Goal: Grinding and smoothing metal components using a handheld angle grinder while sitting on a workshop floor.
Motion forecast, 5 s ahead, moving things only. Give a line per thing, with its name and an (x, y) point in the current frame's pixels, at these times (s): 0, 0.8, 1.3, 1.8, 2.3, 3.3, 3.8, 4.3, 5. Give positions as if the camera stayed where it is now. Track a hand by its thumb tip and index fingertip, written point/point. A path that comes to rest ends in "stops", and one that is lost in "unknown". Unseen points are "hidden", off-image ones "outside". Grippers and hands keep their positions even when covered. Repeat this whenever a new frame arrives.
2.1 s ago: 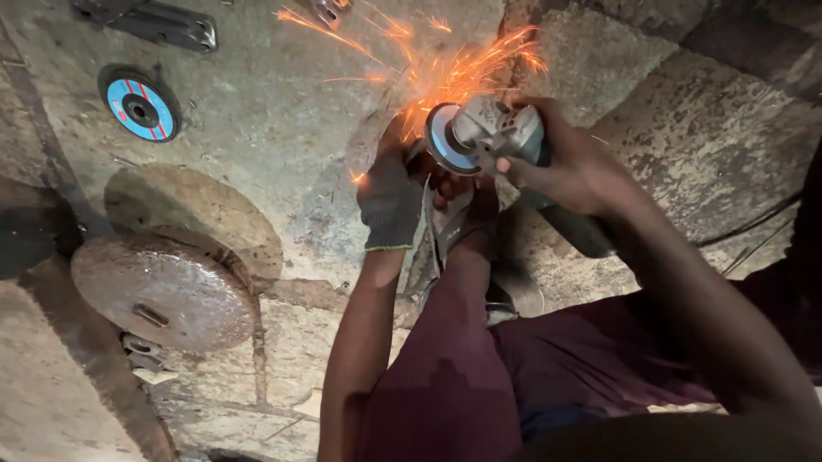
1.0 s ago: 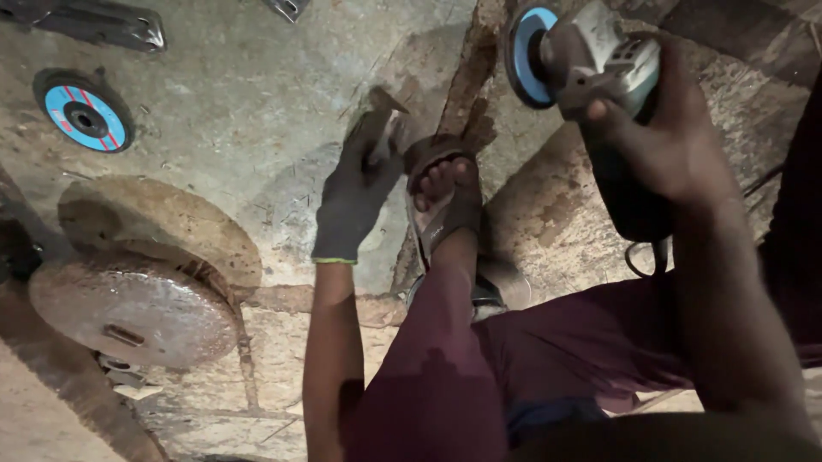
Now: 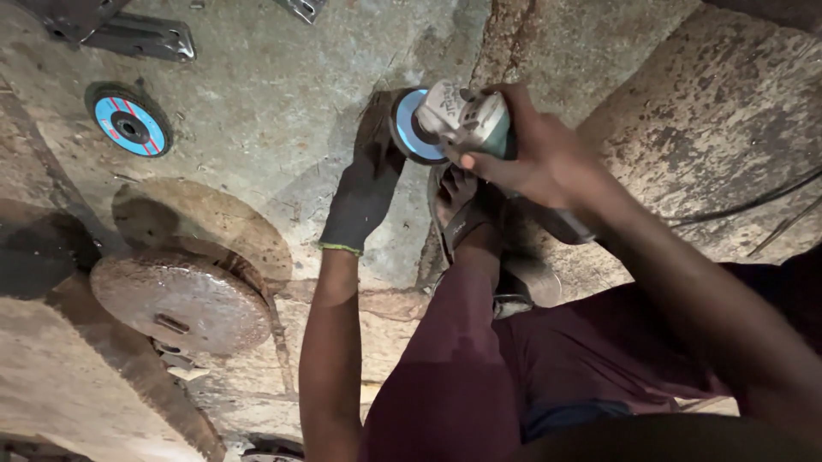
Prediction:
angle grinder with blue disc: (488, 139) (508, 138) (492, 137) (490, 137) (495, 136) (491, 155) (497, 154) (514, 143) (561, 112)
slotted metal bracket: (384, 149) (390, 145) (397, 154) (395, 159) (397, 150) (399, 155) (402, 152) (405, 145) (333, 140)
left hand: (399, 154)/(388, 142) (407, 167)/(409, 150) (411, 163)/(405, 140) (411, 163)/(410, 157) (409, 163)/(405, 152) (412, 164)/(408, 141) (418, 161)/(412, 145) (417, 161)/(416, 156) (355, 176)/(349, 165)
right hand: (460, 166)/(496, 93) (492, 173)/(520, 87) (475, 181)/(499, 90) (478, 183)/(497, 85) (481, 177)/(509, 82) (478, 205)/(502, 99) (485, 207)/(510, 101) (491, 175)/(529, 93) (531, 140)/(577, 53)

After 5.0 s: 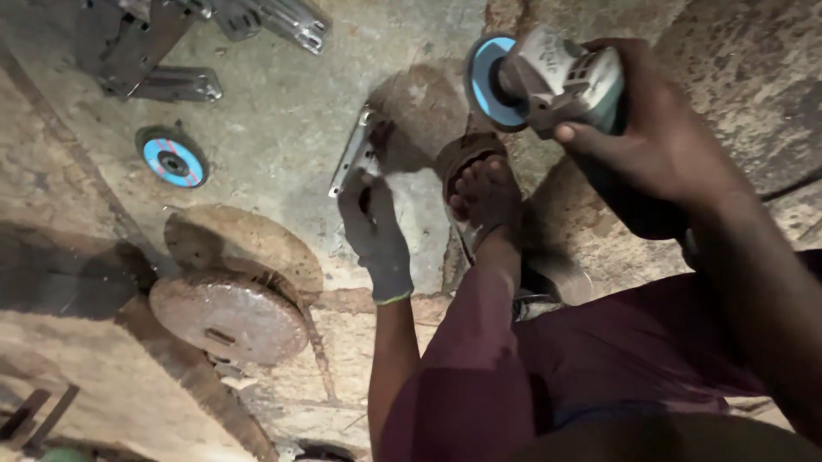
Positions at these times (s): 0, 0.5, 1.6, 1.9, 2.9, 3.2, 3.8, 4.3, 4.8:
angle grinder with blue disc: (588, 109) (577, 114) (580, 139) (572, 127) (541, 122) (514, 119) (524, 121) (545, 103) (543, 102)
slotted metal bracket: (353, 151) (371, 138) (340, 219) (216, 397) hidden hidden hidden hidden hidden
left hand: (377, 186)/(370, 174) (378, 162)/(343, 139) (387, 239)/(342, 192) (279, 431)/(216, 350) (170, 123)/(169, 103) (481, 207)/(495, 158) (518, 230)/(524, 208) (533, 199)/(522, 163) (537, 189)/(543, 166)
right hand: (557, 141)/(603, 45) (548, 150)/(588, 52) (568, 131)/(589, 88) (558, 124)/(582, 81) (528, 123)/(554, 75) (503, 121)/(537, 62) (515, 129)/(570, 63) (523, 135)/(604, 61) (529, 136)/(623, 50)

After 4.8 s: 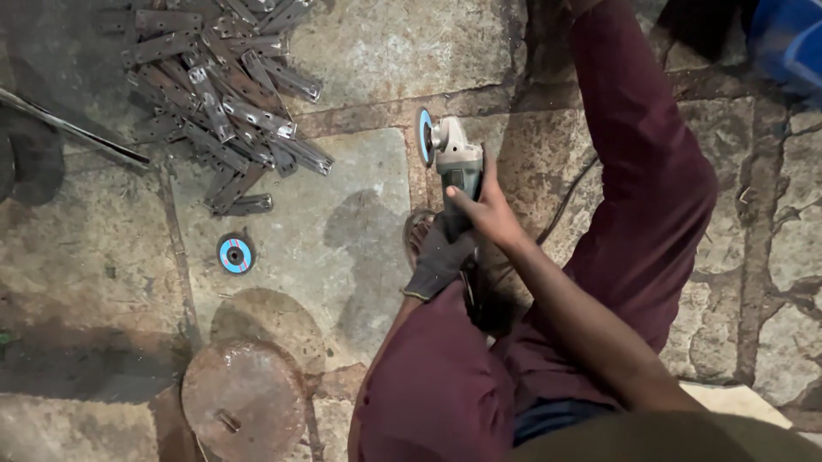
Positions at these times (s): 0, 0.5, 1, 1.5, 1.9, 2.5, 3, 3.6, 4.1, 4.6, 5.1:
angle grinder with blue disc: (459, 176) (464, 173) (485, 166) (480, 167) (477, 169) (473, 168) stops
left hand: (476, 232)/(477, 219) (478, 233)/(473, 211) (474, 215)/(470, 200) (466, 195)/(456, 179) (464, 193)/(457, 186) (460, 192)/(454, 190) (460, 196)/(456, 192) stops
right hand: (451, 190)/(487, 142) (453, 191)/(491, 139) (495, 160)/(506, 136) (468, 174)/(502, 134) (465, 178)/(502, 135) (460, 181)/(500, 136) (460, 179)/(497, 138) (463, 177)/(496, 140) stops

